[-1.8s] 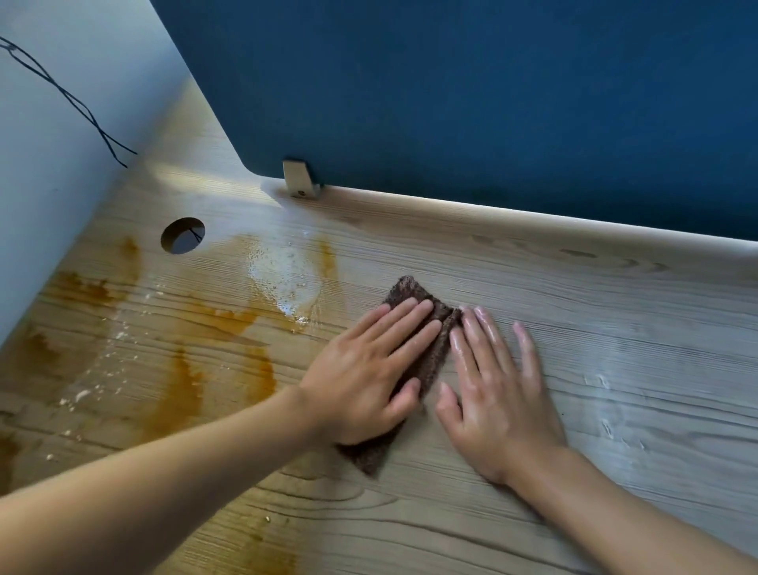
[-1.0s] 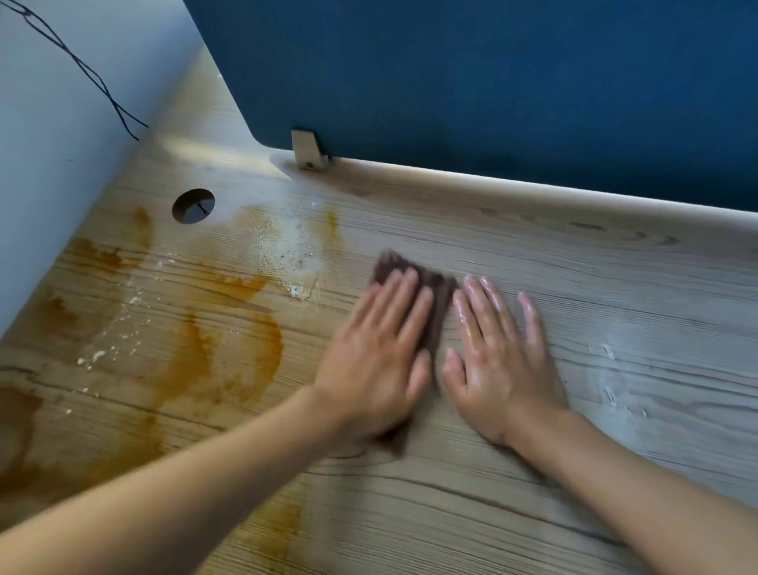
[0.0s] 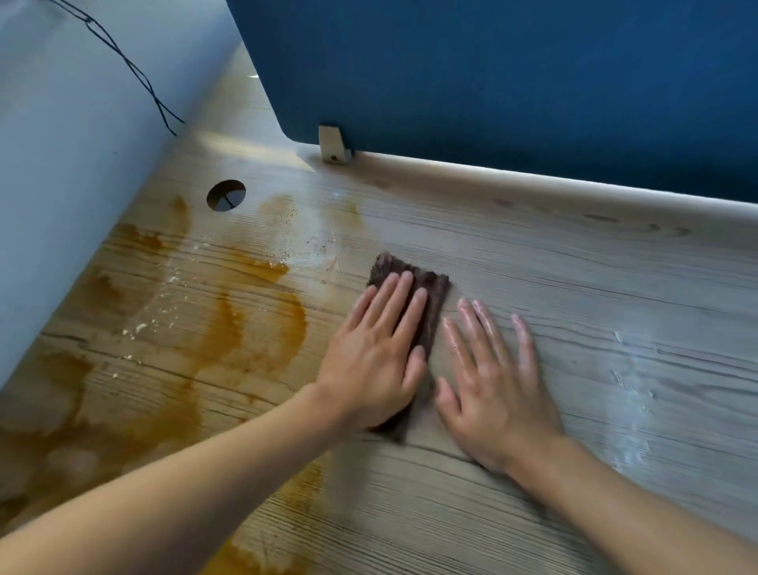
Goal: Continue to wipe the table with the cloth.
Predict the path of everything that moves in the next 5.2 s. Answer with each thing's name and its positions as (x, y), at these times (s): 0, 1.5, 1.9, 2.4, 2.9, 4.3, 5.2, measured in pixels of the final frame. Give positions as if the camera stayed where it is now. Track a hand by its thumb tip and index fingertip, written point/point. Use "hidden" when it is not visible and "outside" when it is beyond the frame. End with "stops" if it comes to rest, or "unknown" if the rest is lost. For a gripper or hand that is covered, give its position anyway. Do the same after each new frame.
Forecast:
brown cleaning cloth: (396, 346) (388, 384) (375, 378) (352, 314) (341, 343) (325, 422) (317, 512)
left hand: (418, 346)/(414, 289) (404, 389)/(421, 333) (402, 381)/(394, 320) (382, 310)/(368, 259) (368, 338)/(355, 286) (356, 422)/(342, 356) (347, 511)/(347, 429)
right hand: (441, 379)/(454, 324) (448, 418)/(459, 356) (449, 418)/(460, 356) (447, 417)/(458, 352) (431, 493)/(453, 420) (402, 529)/(427, 447) (397, 573)/(416, 486)

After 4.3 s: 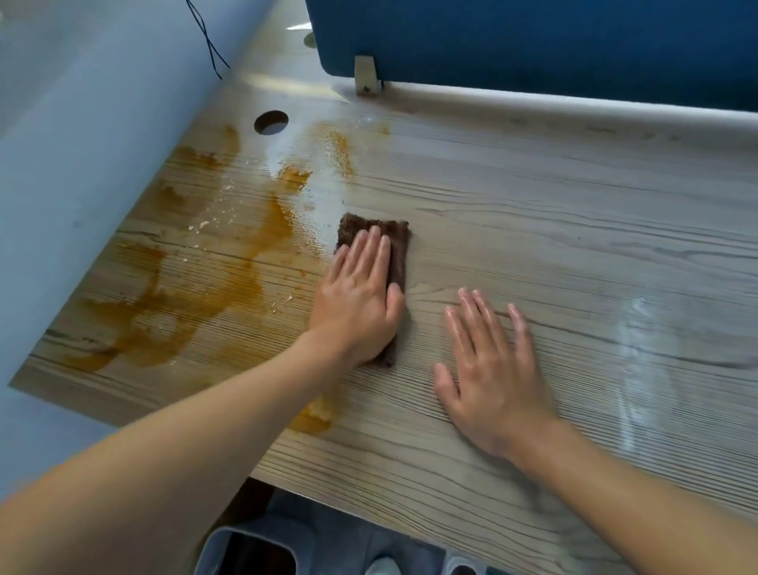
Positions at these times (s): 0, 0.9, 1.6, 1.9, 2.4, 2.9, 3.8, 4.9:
brown cleaning cloth: (368, 290) (365, 353) (341, 348) (357, 419) (345, 397) (400, 288) (340, 417) (331, 375)
left hand: (396, 285)/(382, 238) (391, 345)/(388, 290) (369, 344)/(353, 291) (386, 418)/(381, 348) (389, 332)/(387, 310) (348, 250)/(396, 244) (386, 418)/(401, 363) (369, 372)/(391, 325)
right hand: (437, 361)/(455, 308) (434, 388)/(448, 330) (442, 392)/(451, 336) (442, 391)/(451, 334) (441, 393)/(450, 337) (439, 394)/(451, 337) (440, 392)/(447, 349) (423, 357)/(427, 311)

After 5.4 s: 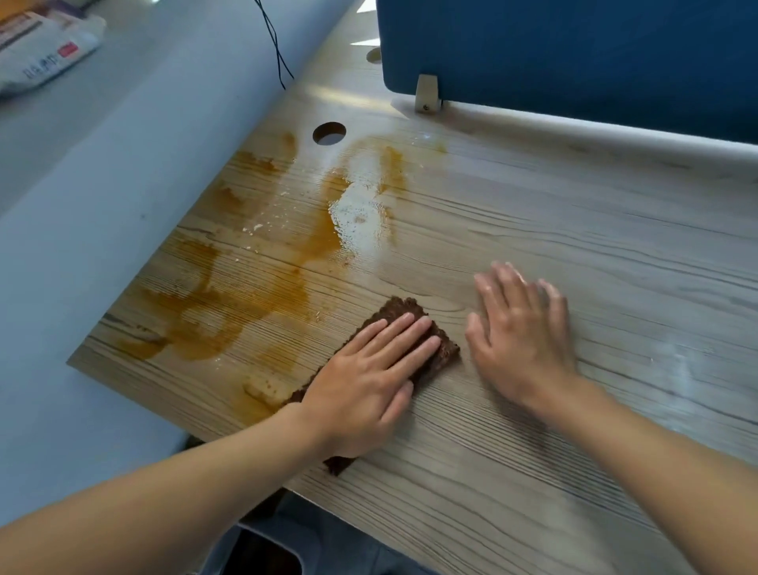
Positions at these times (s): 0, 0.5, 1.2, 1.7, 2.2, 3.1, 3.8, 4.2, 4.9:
brown cleaning cloth: (372, 382) (377, 369) (384, 293) (378, 245) (392, 222) (421, 283) (419, 204) (425, 228) (437, 155)
left hand: (411, 383)/(432, 337) (419, 373)/(434, 324) (424, 285)/(424, 242) (418, 235)/(418, 197) (428, 205)/(426, 170) (457, 292)/(484, 254) (454, 197)/(465, 164) (462, 230)/(481, 195) (466, 140)/(468, 118)
right hand: (474, 314)/(479, 281) (473, 298)/(481, 255) (474, 300)/(483, 262) (476, 266)/(482, 234) (477, 269)/(485, 238) (507, 233)/(513, 209) (500, 222)/(509, 212) (493, 206)/(504, 184) (494, 205)/(507, 181)

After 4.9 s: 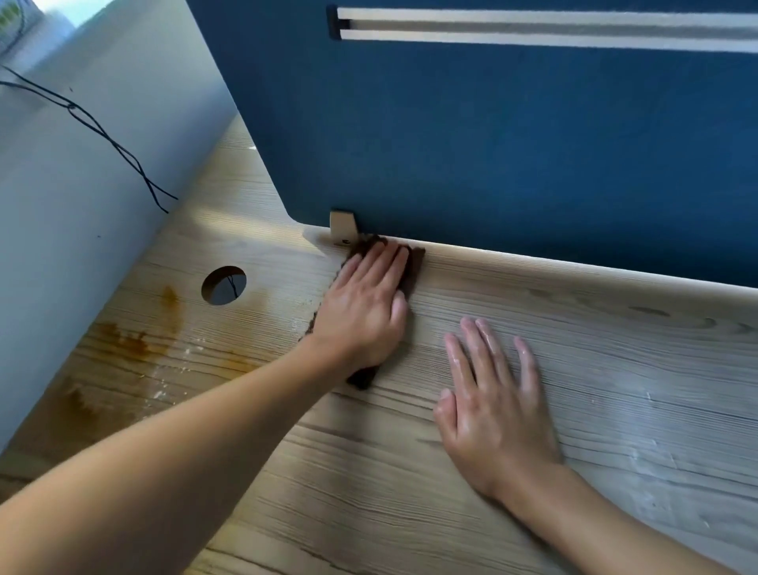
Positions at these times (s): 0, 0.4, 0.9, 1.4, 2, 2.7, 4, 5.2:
brown cleaning cloth: (366, 308) (363, 401) (333, 391) (324, 402) (322, 388) (291, 344) (283, 517) outside
left hand: (398, 294)/(398, 252) (408, 404)/(430, 351) (372, 379)/(386, 324) (365, 389)/(376, 330) (360, 371)/(367, 314) (321, 322)/(311, 277) (336, 508)/(336, 427) outside/(333, 491)
right hand: (446, 389)/(457, 339) (445, 389)/(458, 342) (389, 420)/(414, 360) (390, 421)/(409, 363) (389, 419)/(408, 359) (359, 482)/(382, 408) (359, 495)/(387, 423) (345, 572)/(379, 482)

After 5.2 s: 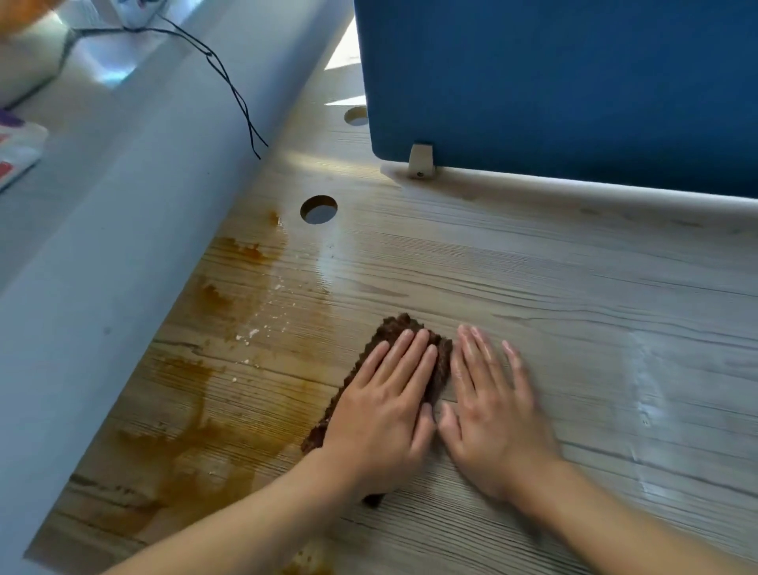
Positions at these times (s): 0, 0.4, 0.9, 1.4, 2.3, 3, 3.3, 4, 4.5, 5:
brown cleaning cloth: (379, 407) (369, 339) (369, 368) (362, 366) (334, 371) (352, 476) (312, 459) outside outside (272, 568)
left hand: (431, 405)/(431, 345) (410, 323)/(397, 276) (408, 346)/(392, 296) (400, 345)/(385, 296) (367, 357)/(356, 307) (399, 461)/(386, 395) (348, 447)/(350, 386) (414, 563)/(377, 486) (366, 573)/(363, 491) (318, 567)/(326, 488)
right hand: (442, 403)/(461, 348) (441, 403)/(457, 344) (457, 413)/(451, 366) (440, 449)/(455, 385) (443, 447)/(454, 381) (441, 446)/(450, 377) (416, 514)/(430, 436) (427, 507)/(432, 435) (388, 474)/(399, 422) (362, 461)/(365, 397)

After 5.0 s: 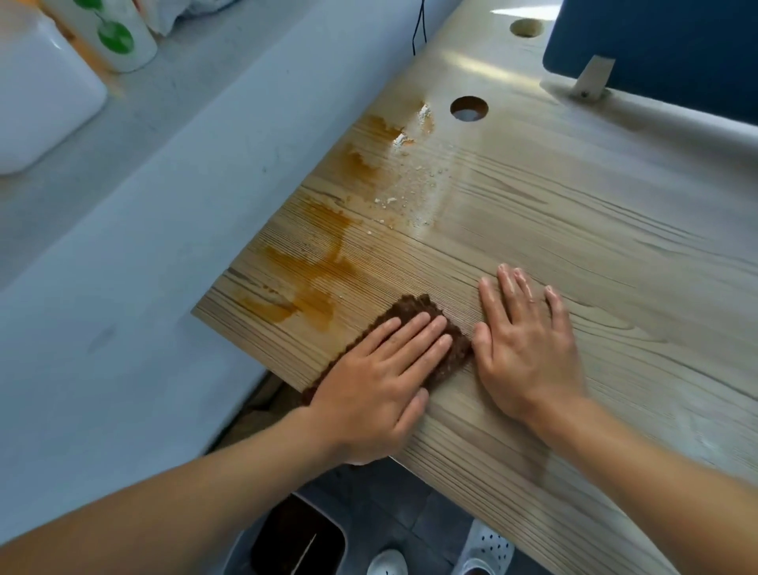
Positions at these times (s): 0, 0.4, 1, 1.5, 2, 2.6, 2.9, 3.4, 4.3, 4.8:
brown cleaning cloth: (386, 376) (376, 295) (391, 342) (401, 309) (409, 264) (425, 270) (429, 220) (433, 219) (438, 247) (450, 234)
left hand: (427, 386)/(443, 332) (417, 286)/(417, 240) (435, 339)/(442, 289) (442, 298)/(443, 251) (450, 257)/(447, 213) (468, 268)/(474, 224) (466, 209)/(471, 170) (467, 212)/(477, 176) (477, 253)/(492, 210) (490, 235)/(503, 194)
right hand: (480, 320)/(489, 276) (481, 321)/(489, 276) (481, 321)/(487, 290) (503, 252)/(511, 213) (504, 257)/(512, 219) (503, 260)/(512, 228) (518, 207)/(521, 183) (516, 213)/(522, 185) stops

